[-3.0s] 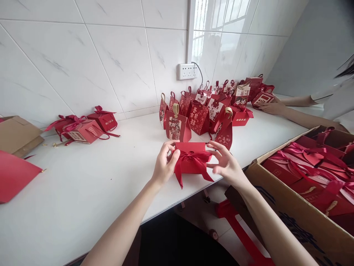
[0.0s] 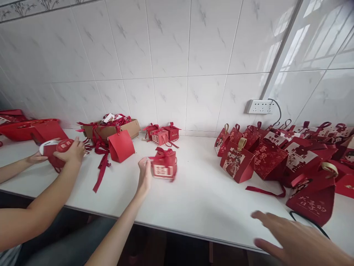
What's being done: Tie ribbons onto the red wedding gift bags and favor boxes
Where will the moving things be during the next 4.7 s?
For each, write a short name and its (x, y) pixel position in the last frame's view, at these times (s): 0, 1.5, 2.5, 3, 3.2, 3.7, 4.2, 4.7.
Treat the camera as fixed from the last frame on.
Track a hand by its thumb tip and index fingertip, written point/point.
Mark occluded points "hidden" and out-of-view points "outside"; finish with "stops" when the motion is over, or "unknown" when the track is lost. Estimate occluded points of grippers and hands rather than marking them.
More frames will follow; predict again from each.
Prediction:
red favor box with ribbon bow and cord handles: (164, 166) (205, 162) (201, 160) stops
left hand: (146, 159)/(147, 158) (200, 158)/(196, 150) unknown

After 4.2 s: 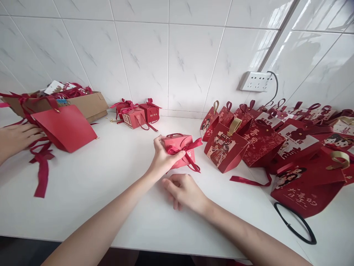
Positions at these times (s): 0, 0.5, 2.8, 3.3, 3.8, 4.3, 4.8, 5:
right hand: (162, 181)/(168, 194) (166, 172)/(164, 185) (162, 174)/(161, 186) (155, 188)/(155, 202) (154, 201)/(149, 218) (194, 148)/(196, 158) (195, 153)/(192, 153) (197, 152)/(195, 153)

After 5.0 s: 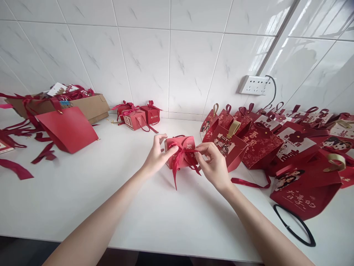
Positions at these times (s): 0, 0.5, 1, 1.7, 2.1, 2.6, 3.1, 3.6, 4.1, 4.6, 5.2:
left hand: (177, 147)/(168, 139) (177, 149)/(173, 152) (177, 147)/(171, 151) (174, 145)/(166, 149) (173, 145)/(171, 150) (175, 146)/(170, 151) (173, 146)/(170, 148) (173, 144)/(171, 147) (172, 144)/(171, 148) (178, 148)/(165, 139) (182, 152)/(167, 139)
right hand: (197, 154)/(195, 154) (196, 156)/(197, 156) (199, 150)/(203, 150) (193, 147)/(196, 149) (195, 151)/(197, 158) (199, 146)/(200, 154) (201, 145)/(201, 152) (203, 144)/(201, 152) (204, 145)/(200, 152) (196, 148)/(195, 153) (181, 176)/(195, 136)

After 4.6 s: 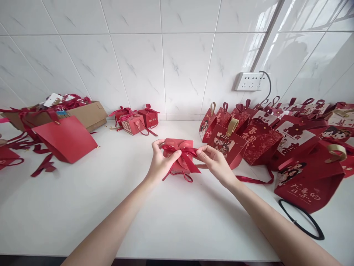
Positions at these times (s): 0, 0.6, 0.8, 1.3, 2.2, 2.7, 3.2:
red favor box with ribbon bow and cord handles: (179, 156) (179, 156) (180, 156) (182, 158) (193, 151) (187, 157) (182, 159)
left hand: (179, 150)/(165, 142) (183, 154)/(167, 142) (184, 155)/(167, 142) (185, 155)/(174, 143) (183, 156)/(180, 136) (165, 146)/(174, 138) (184, 159)/(171, 133)
right hand: (196, 149)/(196, 154) (184, 178)/(194, 137) (185, 176)/(192, 137) (187, 178)/(191, 141) (212, 138)/(192, 148) (192, 170)/(194, 139) (186, 180)/(196, 140)

